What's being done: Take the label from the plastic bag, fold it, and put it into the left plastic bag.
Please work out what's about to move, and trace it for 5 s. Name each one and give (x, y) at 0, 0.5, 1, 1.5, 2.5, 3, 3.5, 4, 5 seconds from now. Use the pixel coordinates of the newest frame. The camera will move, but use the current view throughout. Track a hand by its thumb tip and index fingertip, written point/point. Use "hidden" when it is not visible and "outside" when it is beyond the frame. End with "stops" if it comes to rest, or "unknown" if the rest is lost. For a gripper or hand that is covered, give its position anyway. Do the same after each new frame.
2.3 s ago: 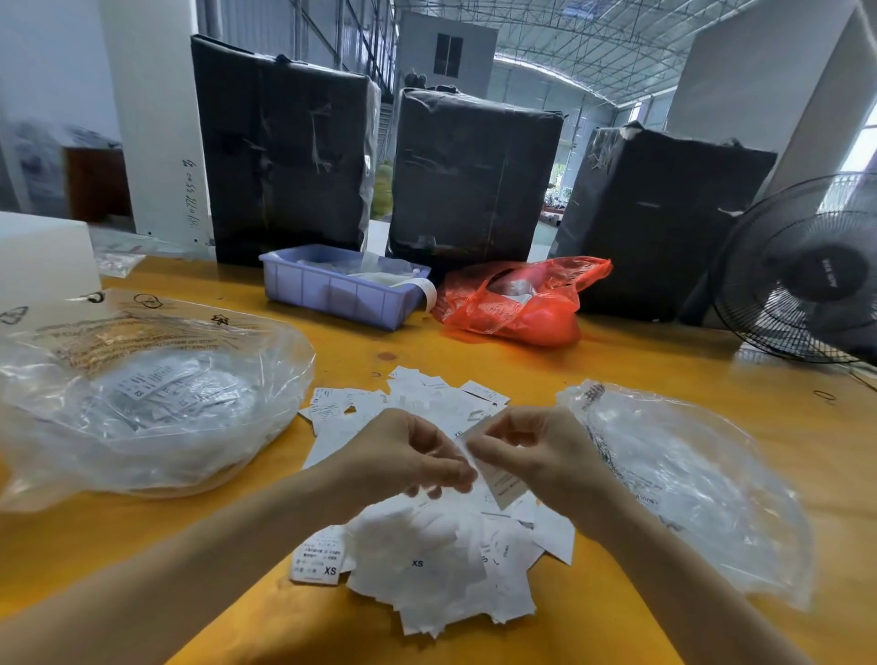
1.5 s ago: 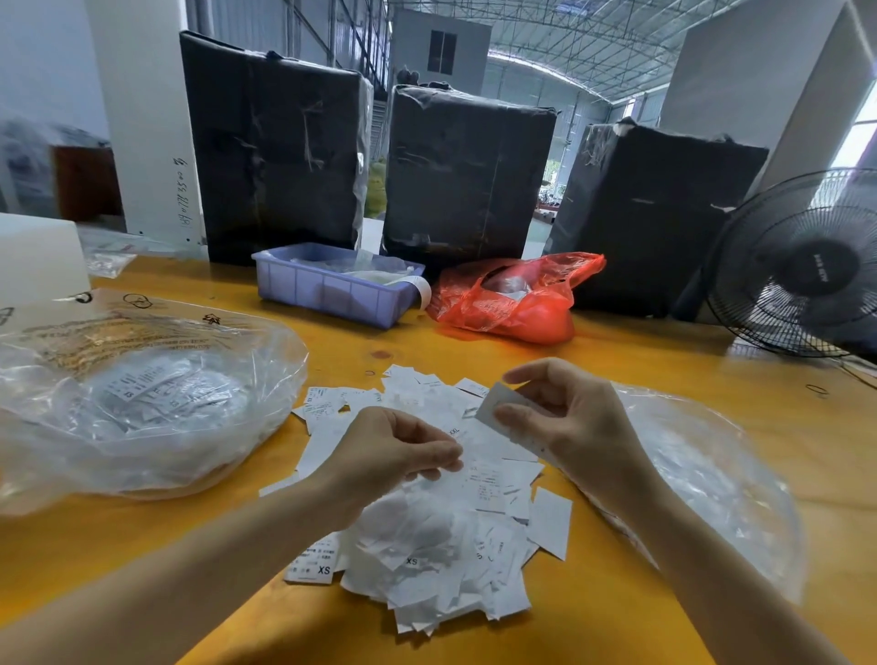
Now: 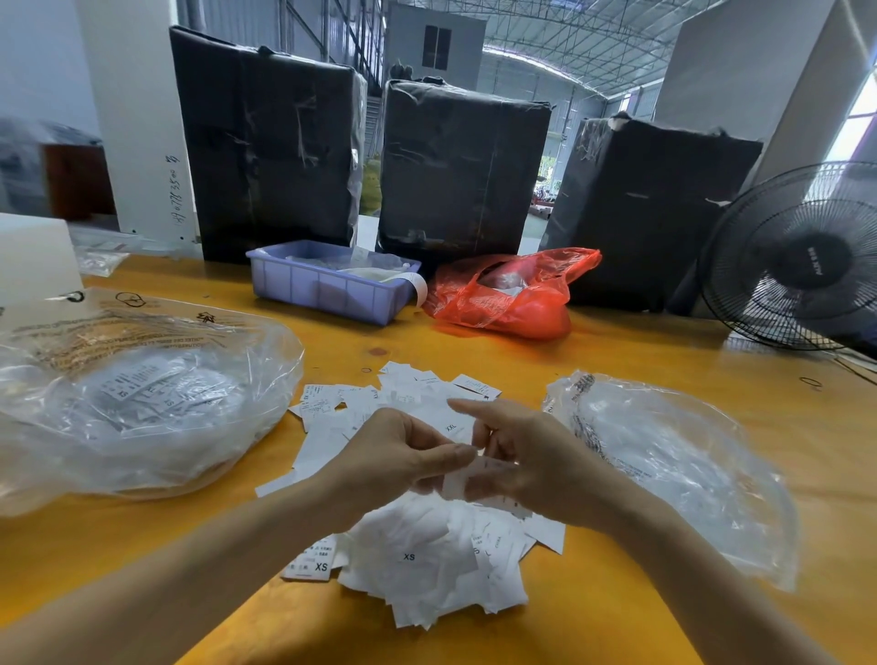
white paper label: (473, 479) (504, 441) (498, 448) (494, 453) (473, 432) (465, 449) (427, 450) (447, 428) (263, 390)
left hand: (478, 448)/(477, 469) (462, 439)/(466, 451) (468, 444)/(470, 455) (469, 445)/(471, 459) (459, 419)/(459, 431) (470, 430)/(479, 452) (441, 394)/(457, 426) (438, 438)/(436, 436) (286, 326)/(278, 309)
right hand: (461, 489)/(441, 395) (480, 432)/(479, 417) (479, 439)/(475, 426) (477, 444)/(469, 430) (466, 441)/(477, 402) (452, 455)/(460, 396) (436, 440)/(428, 405) (472, 420)/(470, 410) (621, 446)/(628, 451)

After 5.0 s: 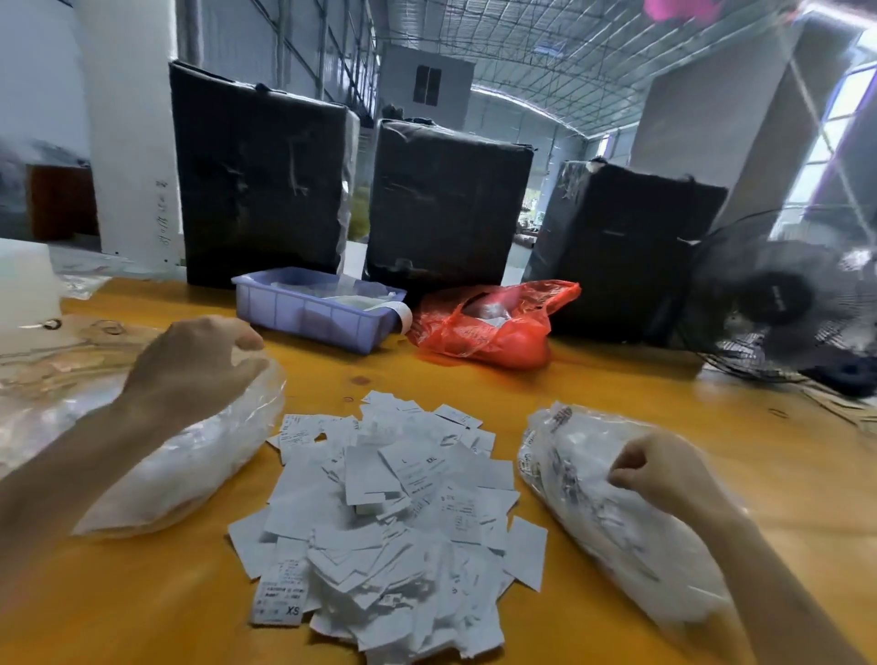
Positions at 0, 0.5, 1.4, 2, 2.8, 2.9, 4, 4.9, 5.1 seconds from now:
white paper label: (232, 424) (129, 403) stops
white paper label: hidden hidden hidden hidden hidden hidden (475, 452) (461, 462) (461, 472)
left hand: (270, 357)/(263, 340) (392, 449)/(398, 439) (477, 468)/(474, 464) (443, 500)/(432, 467) (410, 443)/(401, 442) (412, 447)/(399, 447) (430, 467)/(428, 475) (448, 480)/(451, 486) (447, 476)/(452, 488)
right hand: (600, 480)/(608, 484) (604, 463)/(624, 484) (475, 449)/(456, 452) (442, 473)/(441, 470) (432, 515)/(458, 471) (428, 522)/(459, 467) (471, 429)/(468, 424) (462, 442)/(454, 435) (459, 450)/(451, 444)

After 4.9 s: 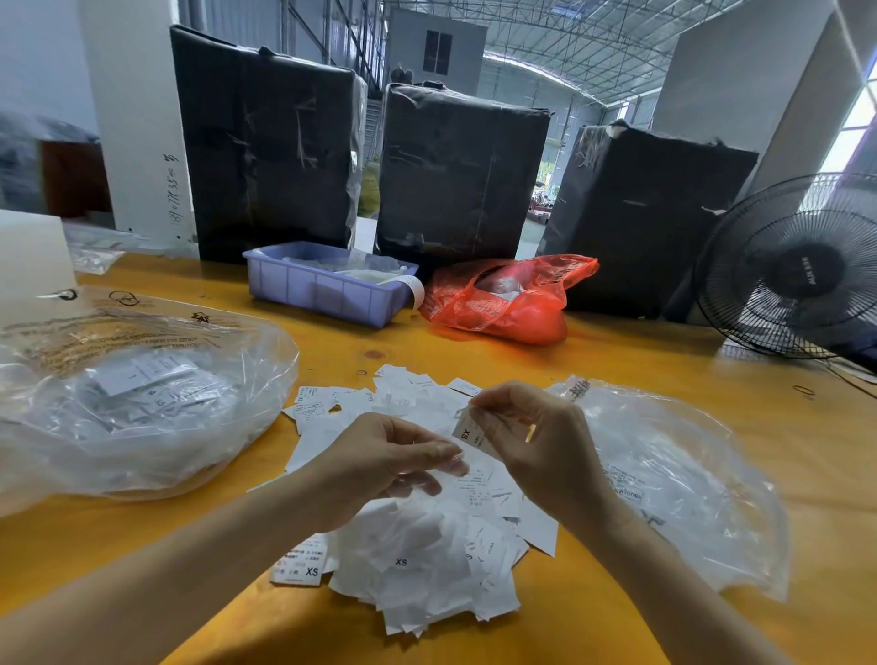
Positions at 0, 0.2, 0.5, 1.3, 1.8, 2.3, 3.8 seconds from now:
white paper label: (474, 432) (474, 442) (471, 464) (478, 437) (482, 419) (478, 434) (431, 452)
left hand: (461, 449)/(464, 456) (461, 445)/(465, 458) (458, 431)/(465, 464) (449, 430)/(461, 453) (451, 428)/(463, 445) (450, 425)/(458, 437) (442, 407)/(453, 426)
right hand: (475, 412)/(467, 405) (472, 420)/(464, 414) (451, 445)/(454, 436) (470, 433)/(471, 417) (477, 414)/(482, 415) (470, 426)/(478, 430) (428, 456)/(421, 404)

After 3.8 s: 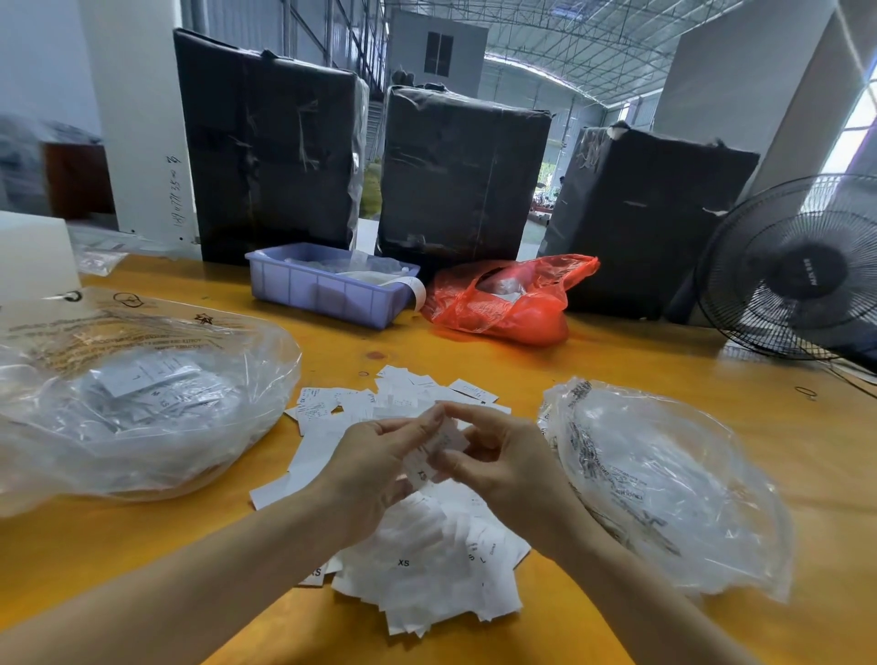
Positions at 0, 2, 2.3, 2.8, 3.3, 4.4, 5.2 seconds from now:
white paper label: (433, 452) hidden hidden hidden hidden (141, 372) (141, 372)
left hand: (444, 408)/(455, 427) (95, 346)/(115, 341) (267, 329)/(258, 313) (437, 442)/(444, 433) (442, 469)/(452, 458) (471, 481)/(461, 454) (438, 426)/(434, 425)
right hand: (430, 457)/(424, 405) (619, 487)/(641, 465) (625, 444)/(635, 459) (616, 378)/(636, 388) (636, 458)/(663, 453) (463, 445)/(471, 423) (463, 424)/(475, 401)

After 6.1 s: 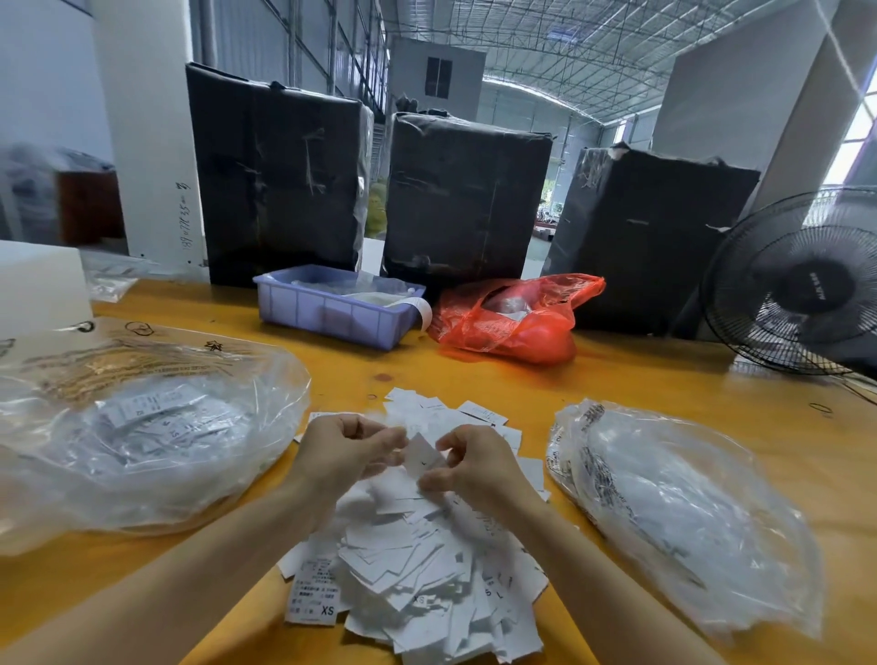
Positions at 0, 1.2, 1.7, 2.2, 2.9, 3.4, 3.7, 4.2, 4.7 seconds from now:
white paper label: (423, 457) (453, 449) (448, 483) (417, 477) (401, 467) (425, 448) (401, 456) (162, 394) (164, 398)
left hand: (404, 432)/(396, 439) (436, 447)/(437, 460) (444, 446)/(446, 481) (435, 425)/(445, 456) (413, 407)/(436, 426) (419, 466)/(425, 444) (426, 451)/(428, 437) (150, 379)/(173, 368) (330, 403)/(328, 373)
right hand: (415, 481)/(434, 448) (449, 427)/(445, 425) (433, 479)/(436, 453) (433, 448)/(430, 428) (418, 451)/(418, 432) (456, 421)/(458, 411) (444, 430)/(449, 414) (514, 420)/(516, 413) (633, 509)/(649, 481)

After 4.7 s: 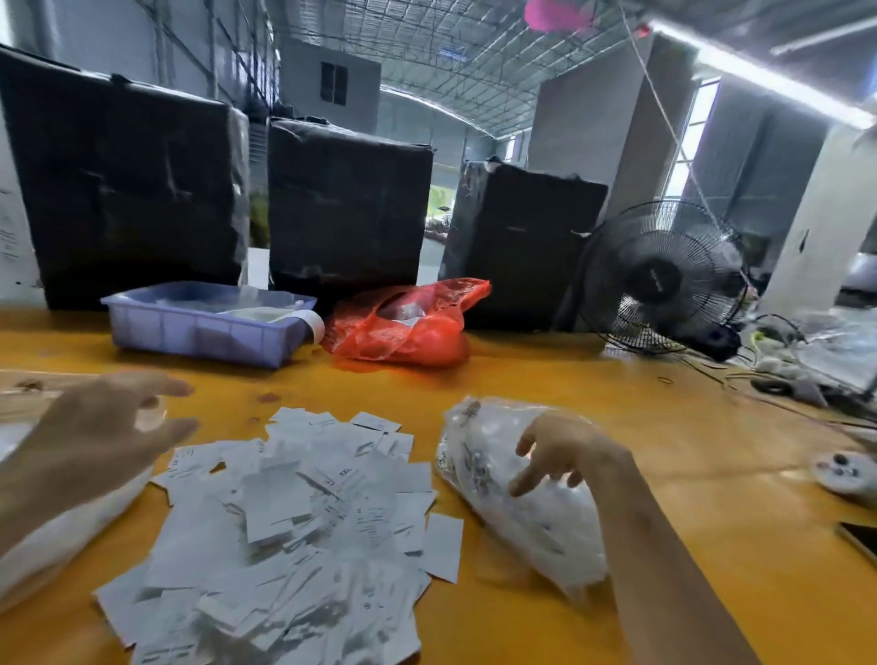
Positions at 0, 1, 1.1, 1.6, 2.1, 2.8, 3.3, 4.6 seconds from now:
white paper label: hidden hidden hidden hidden hidden hidden (346, 462) (367, 463)
thin white tag string: hidden hidden hidden (329, 486) (332, 476) (268, 451) (249, 463) (282, 462)
left hand: (192, 434)/(190, 401) (350, 527)/(361, 519) (370, 515)/(370, 501) (329, 503)/(317, 479) (325, 476)/(333, 476) (287, 454)/(284, 458) (286, 467)/(270, 456) (306, 473)/(298, 453)
right hand: (509, 494)/(526, 465) (489, 501)/(489, 493) (478, 485)/(483, 482) (328, 486)/(334, 486) (307, 508)/(340, 501) (389, 462)/(391, 466) (334, 473)/(344, 454) (358, 431)/(331, 442)

